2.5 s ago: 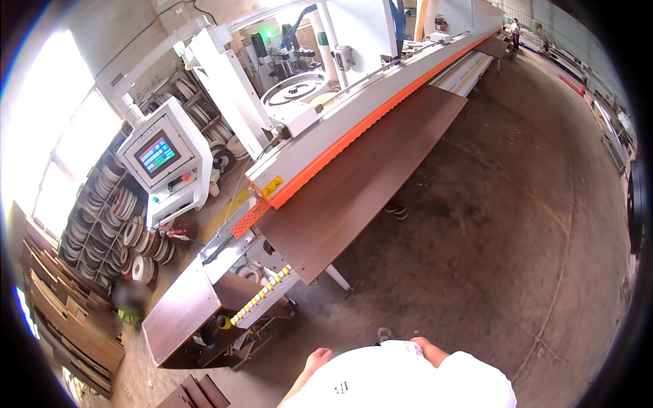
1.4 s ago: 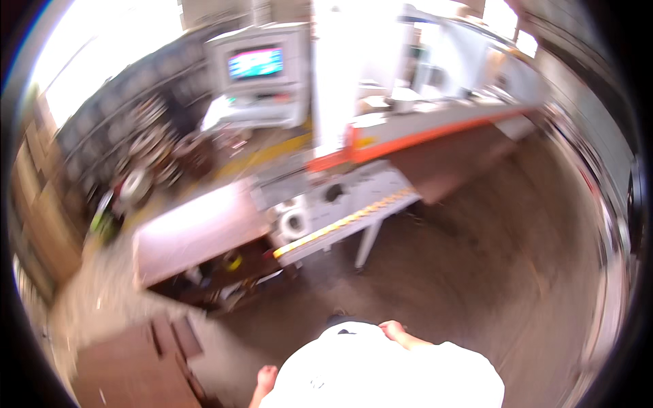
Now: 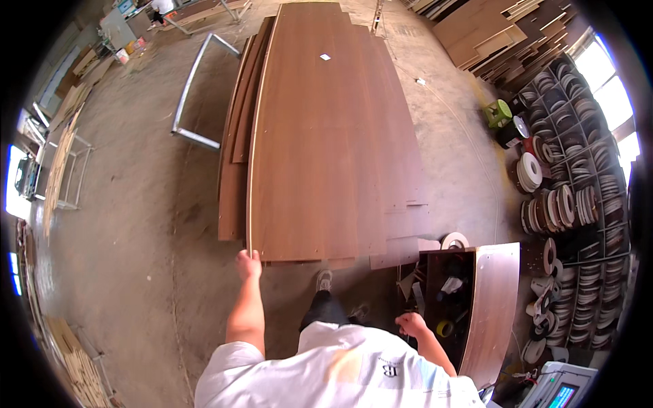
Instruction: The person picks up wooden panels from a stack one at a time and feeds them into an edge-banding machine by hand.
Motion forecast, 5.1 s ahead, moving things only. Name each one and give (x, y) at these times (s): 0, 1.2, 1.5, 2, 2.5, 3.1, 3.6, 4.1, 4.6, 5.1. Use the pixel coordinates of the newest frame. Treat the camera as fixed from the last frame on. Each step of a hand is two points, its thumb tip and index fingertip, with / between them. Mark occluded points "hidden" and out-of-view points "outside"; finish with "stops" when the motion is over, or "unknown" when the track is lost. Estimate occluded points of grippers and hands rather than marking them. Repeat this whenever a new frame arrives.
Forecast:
large brown wooden panel: (326, 138) (359, 177) (417, 247) (487, 286) (494, 303) (496, 335) (488, 366) (477, 382) (467, 401) (466, 404)
left hand: (254, 251)/(245, 253) (282, 287)/(288, 302) (289, 321)/(302, 321) (414, 341)/(418, 341) (375, 231)/(374, 234) (371, 218)/(364, 226) (365, 246)/(357, 252) (378, 263)/(370, 268) (397, 285)/(388, 290) (400, 290)/(389, 293)
right hand: (397, 320)/(397, 323) (389, 286)/(382, 291) (407, 317)/(401, 318) (453, 330)/(448, 328) (471, 391)/(466, 389) outside outside outside outside outside

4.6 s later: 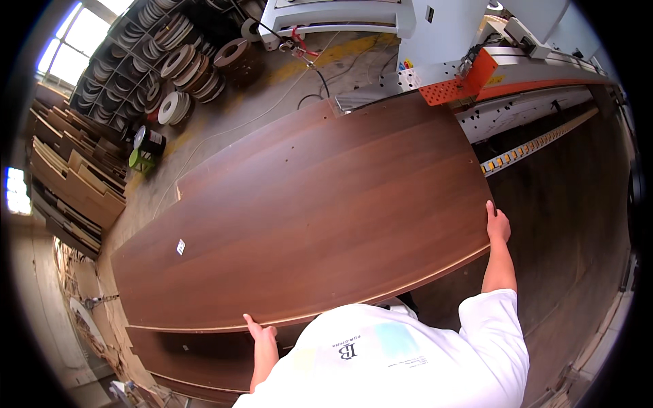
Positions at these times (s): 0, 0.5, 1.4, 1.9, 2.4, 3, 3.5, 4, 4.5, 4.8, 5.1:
large brown wooden panel: (311, 219) (317, 215) (312, 214) (324, 211) (341, 204) (336, 209) (298, 230) (271, 242) (304, 228) (333, 213) (347, 212)
left hand: (244, 313)/(257, 309) (247, 309)/(260, 306) (248, 315)/(263, 309) (256, 313)/(270, 310) (277, 309)/(292, 305) (328, 295)/(344, 288) (299, 301)/(310, 297) (261, 308)/(272, 304) (269, 310)/(281, 307) (291, 307)/(306, 305) (313, 306)/(330, 312)
right hand: (491, 202)/(496, 214) (487, 213)/(509, 206) (415, 263)/(408, 272) (425, 261)/(417, 271) (448, 251)/(440, 260) (488, 223)/(480, 233) (468, 234)/(457, 238) (383, 269)/(376, 273) (401, 262)/(392, 267) (427, 254)/(416, 260) (445, 244)/(435, 250)

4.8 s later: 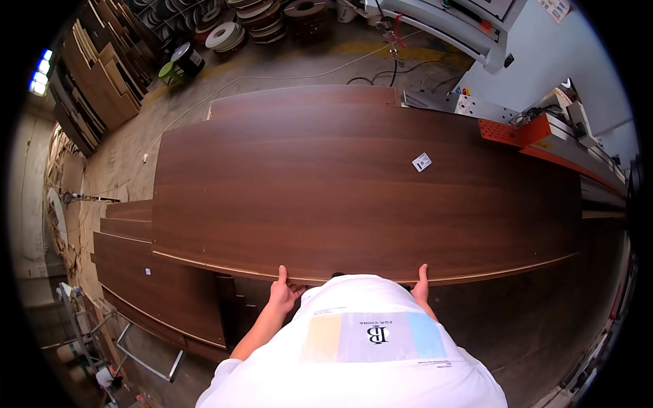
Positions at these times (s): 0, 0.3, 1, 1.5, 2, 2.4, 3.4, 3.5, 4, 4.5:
large brown wooden panel: (357, 192) (373, 200) (342, 200) (321, 209) (354, 209) (433, 208) (517, 219) (519, 217) (519, 228) (501, 212)
left hand: (282, 266)/(295, 270) (305, 272)/(317, 285) (315, 198)/(298, 172) (243, 222)/(222, 206) (261, 260)/(268, 263) (296, 259)/(299, 257) (377, 259)/(374, 262) (377, 260)/(375, 265) (304, 298)/(303, 300) (298, 301)/(300, 301)
right hand: (426, 263)/(412, 265) (446, 260)/(432, 263) (411, 264)/(398, 265) (369, 265)/(364, 269) (357, 265)/(353, 271) (384, 264)/(371, 267) (458, 260)/(442, 264) (466, 260)/(450, 262) (496, 272)/(486, 264) (393, 246)/(396, 246)

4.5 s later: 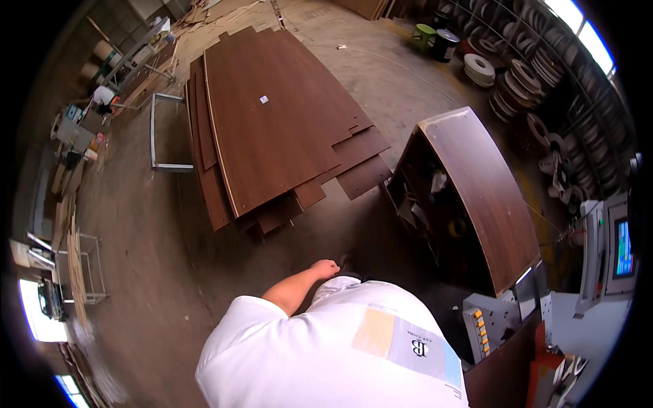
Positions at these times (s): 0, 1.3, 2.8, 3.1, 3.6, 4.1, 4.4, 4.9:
large brown wooden panel: (270, 117) (270, 117) (314, 135) (354, 138) (405, 148) (390, 149) (398, 156) (406, 185)
left hand: (339, 269)/(336, 270) (271, 214)/(278, 219) (333, 241)/(353, 235) (419, 251)/(424, 261) (363, 228)/(367, 234) (293, 138)/(300, 144) (291, 131)/(295, 143) (295, 145)/(300, 156)
right hand: (440, 320)/(435, 322) (419, 230)/(417, 238) (372, 213)/(368, 215) (441, 192)/(439, 194) (501, 227)/(495, 229) (479, 272)/(472, 283) (477, 272)/(468, 286) (467, 317)/(454, 326)

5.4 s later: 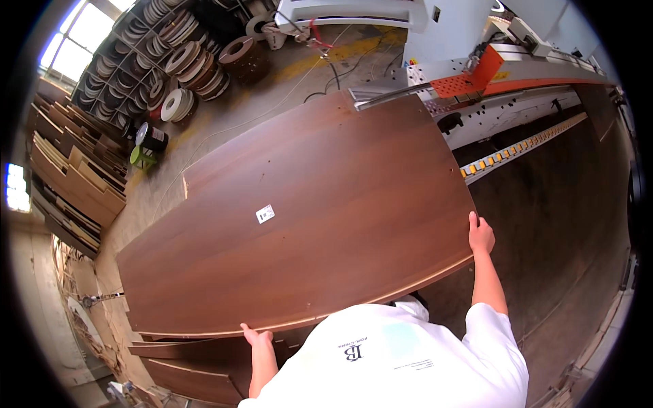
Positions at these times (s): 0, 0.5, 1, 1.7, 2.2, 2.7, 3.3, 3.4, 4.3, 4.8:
large brown wooden panel: (306, 219) (326, 205) (313, 211) (325, 208) (352, 199) (361, 194) (324, 208) (315, 212) (317, 220) (347, 194)
left hand: (240, 322)/(251, 314) (267, 305)/(279, 298) (267, 303)/(280, 296) (256, 308)/(267, 305) (280, 304)/(292, 300) (323, 290)/(334, 283) (304, 295)/(315, 294) (291, 298)/(302, 295) (287, 286)/(263, 281) unknown
right hand: (473, 212)/(475, 224) (505, 208)/(518, 211) (406, 261)/(396, 268) (421, 256)/(408, 274) (449, 245)/(436, 260) (481, 223)/(470, 233) (460, 230)/(449, 232) (444, 237)/(433, 240) (417, 242)/(407, 250) (444, 236)/(433, 243)

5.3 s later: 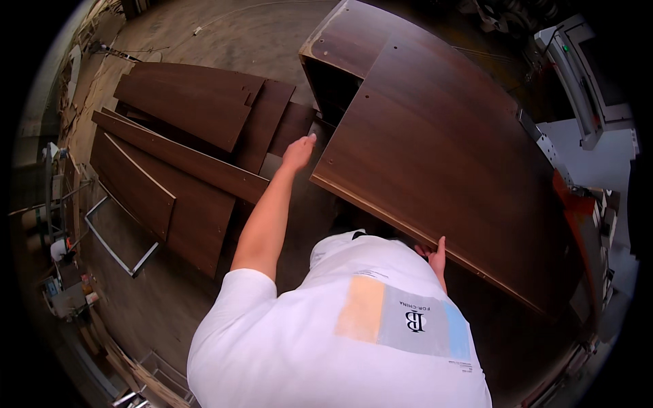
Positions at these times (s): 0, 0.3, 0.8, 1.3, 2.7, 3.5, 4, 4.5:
large brown wooden panel: (459, 178) (486, 188) (517, 219) (530, 238) (554, 279) (556, 276) (556, 276) hidden
left hand: (318, 137)/(316, 141) (351, 177)/(350, 178) (386, 204)/(379, 209) (417, 220)/(410, 227) (381, 220)/(370, 221) (326, 240)/(320, 241) (315, 238)/(314, 244) (301, 247)/(304, 250)
right hand: (447, 237)/(431, 233) (427, 228)/(411, 229) (436, 237)/(422, 237) (461, 253)/(443, 257) (495, 280)/(485, 273) (404, 289)/(393, 287) (408, 248)/(408, 250) (391, 181)/(394, 181)

